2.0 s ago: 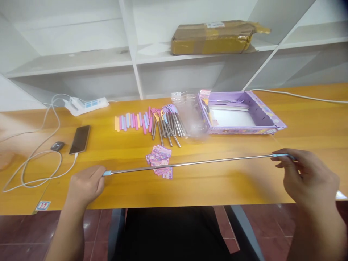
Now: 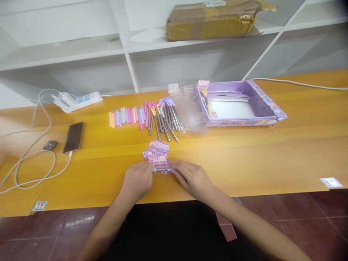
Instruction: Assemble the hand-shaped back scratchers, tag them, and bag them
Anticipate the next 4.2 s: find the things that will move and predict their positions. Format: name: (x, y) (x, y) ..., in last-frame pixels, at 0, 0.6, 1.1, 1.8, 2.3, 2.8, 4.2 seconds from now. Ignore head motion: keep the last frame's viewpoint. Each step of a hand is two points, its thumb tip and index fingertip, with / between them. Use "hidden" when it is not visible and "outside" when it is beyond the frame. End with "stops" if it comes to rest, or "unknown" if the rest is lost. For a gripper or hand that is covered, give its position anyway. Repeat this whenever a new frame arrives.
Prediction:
blue hand-shaped telescopic back scratcher: (162, 170) (159, 171) (182, 161) (179, 159) (182, 159) (178, 157) (165, 172)
left hand: (147, 169)/(151, 172) (132, 172)/(136, 178) (86, 168)/(89, 175) (91, 174)/(95, 178) (93, 174)/(100, 175) (116, 171)/(123, 173) (143, 174)/(151, 176)
right hand: (173, 171)/(171, 171) (179, 170)/(183, 172) (263, 152)/(260, 154) (260, 146)/(265, 140) (272, 145)/(269, 138) (245, 142)/(239, 137) (184, 171)/(175, 171)

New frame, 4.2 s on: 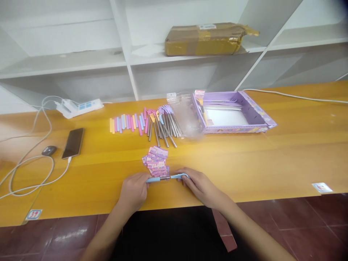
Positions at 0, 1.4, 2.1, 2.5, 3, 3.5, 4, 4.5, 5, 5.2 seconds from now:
blue hand-shaped telescopic back scratcher: (165, 178) (161, 165) (161, 164) (149, 153) (162, 162) (189, 159) (168, 188) (166, 184) stops
clear plastic bag: hidden (183, 114) (191, 116) (178, 122) (137, 147) (115, 148) (102, 149) (109, 153) (113, 156) (115, 156)
left hand: (142, 180)/(150, 182) (146, 177)/(150, 172) (147, 176)/(151, 168) (151, 177)/(157, 170) (166, 188)/(168, 193) (144, 173)/(146, 184) (136, 172)/(140, 178) (138, 173)/(142, 177) (140, 175)/(145, 186) (141, 176)/(146, 187)
right hand: (183, 176)/(175, 177) (185, 125)/(192, 118) (204, 114)/(203, 110) (197, 139)/(194, 136) (170, 172)/(166, 168) (189, 161)/(179, 161) (174, 194)/(170, 200) (171, 188)/(169, 196) (170, 189)/(162, 193) (169, 188)/(159, 191)

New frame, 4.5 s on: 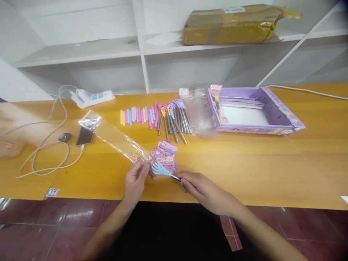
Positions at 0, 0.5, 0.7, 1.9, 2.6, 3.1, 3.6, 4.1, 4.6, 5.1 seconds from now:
blue hand-shaped telescopic back scratcher: (175, 178) (174, 178) (174, 179) (170, 176) (156, 171) (149, 168) (146, 159) (153, 161) (156, 158) (162, 166)
clear plastic bag: (120, 143) (124, 145) (126, 146) (127, 155) (128, 158) (134, 161) (146, 160) (152, 162) (152, 153) (158, 159)
left hand: (148, 164)/(150, 169) (150, 166)/(153, 177) (151, 167)/(154, 178) (165, 176)/(168, 181) (156, 169)/(157, 176) (159, 170)/(160, 178) (163, 175)/(165, 180) (161, 171)/(160, 162) (169, 186)/(166, 167) (169, 188)/(170, 178)
right hand: (180, 182)/(178, 189) (179, 182)/(170, 186) (178, 182)/(167, 183) (175, 178)/(165, 171) (179, 184)/(182, 192) (177, 184)/(175, 183) (170, 211)/(167, 173) (175, 195)/(170, 196) (171, 182)/(171, 183) (168, 184)/(178, 192)

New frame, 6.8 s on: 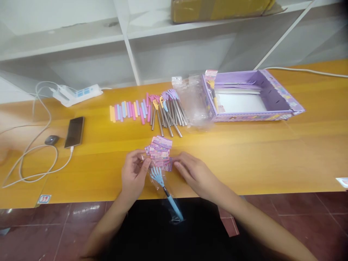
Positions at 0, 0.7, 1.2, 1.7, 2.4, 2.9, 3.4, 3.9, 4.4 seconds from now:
blue hand-shaped telescopic back scratcher: (167, 194) (172, 193) (171, 194) (170, 196) (161, 187) (165, 192) (168, 194) (169, 195) (169, 196)
clear plastic bag: (164, 188) (169, 192) (169, 192) (169, 194) (161, 189) (164, 191) (166, 191) (168, 193) (168, 193)
purple paper tag: (162, 143) (165, 144) (168, 146) (170, 150) (172, 151) (172, 150) (172, 148) (173, 148) (169, 150)
left hand: (149, 160)/(147, 155) (152, 162)/(148, 157) (141, 158)/(143, 159) (145, 159)/(144, 160) (138, 159)/(141, 158) (142, 162)/(147, 149) (141, 166)/(148, 146) (143, 167)/(150, 147) (145, 171)/(151, 147)
right hand: (173, 164)/(170, 167) (167, 164)/(167, 152) (170, 159)/(168, 149) (172, 156)/(170, 151) (156, 190)/(160, 193) (172, 154)/(176, 147) (173, 152)/(176, 145) (177, 147)/(178, 149) (180, 148)/(181, 152)

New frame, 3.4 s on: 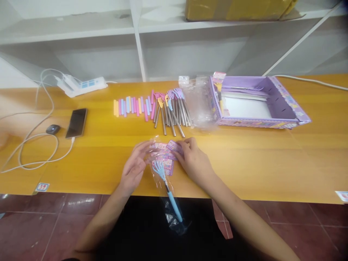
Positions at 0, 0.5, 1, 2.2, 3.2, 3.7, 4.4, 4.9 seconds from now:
purple paper tag: (175, 147) (176, 147) (174, 148) (164, 147) (157, 155) (156, 157) (156, 158) (155, 161)
left hand: (143, 162)/(151, 143) (144, 163)/(153, 144) (147, 167)/(154, 143) (138, 173)/(156, 145) (139, 173)/(155, 143) (143, 177)/(156, 143) (153, 173)/(158, 146) (157, 163)/(164, 159)
right hand: (174, 151)/(178, 144) (179, 146)/(180, 148) (183, 147)/(184, 151) (168, 140)/(163, 143) (166, 155)/(161, 152) (165, 155)/(156, 151) (167, 155)/(161, 156) (159, 165)/(163, 160)

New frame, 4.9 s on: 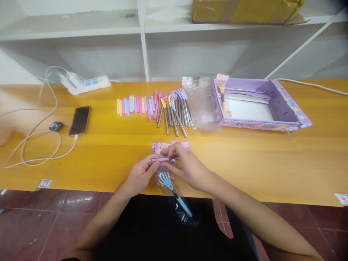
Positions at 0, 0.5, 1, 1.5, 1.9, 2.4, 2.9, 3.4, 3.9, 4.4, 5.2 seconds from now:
blue hand-shaped telescopic back scratcher: (176, 194) (178, 194) (203, 176) (280, 58) (227, 101) (225, 101) (229, 99) stops
clear plastic bag: (175, 192) (177, 191) (208, 168) (300, 38) (226, 98) (225, 98) (228, 96) stops
purple paper tag: (160, 159) (164, 165) (229, 136) outside (222, 78) (220, 78) (224, 75) stops
yellow handle sleeve: (118, 107) (118, 107) (118, 107) (118, 107) (118, 107) (118, 107) (118, 107) (118, 107) (113, 105) (103, 97) (172, 161)
yellow hand-shaped telescopic back scratcher: (172, 115) (172, 115) (172, 115) (172, 115) (172, 115) (172, 115) (172, 115) (172, 115) (173, 114) (184, 98) (241, 180)
left hand: (161, 162)/(167, 158) (162, 167)/(169, 161) (161, 176)/(161, 147) (160, 171)/(165, 151) (162, 171)/(166, 153) (163, 171)/(167, 154) (145, 150)/(148, 149) (114, 109)/(111, 106) (114, 113)/(112, 110) (104, 105)/(104, 110) (158, 163)/(167, 158)
right hand: (163, 164)/(167, 159) (175, 171)/(172, 165) (192, 185)/(199, 194) (267, 62)/(264, 71) (224, 100)/(228, 105) (227, 104)/(226, 107) (198, 106)/(197, 109) (178, 114)/(182, 118) (172, 125)/(178, 129) (182, 107)/(186, 121) (211, 162)/(203, 168)

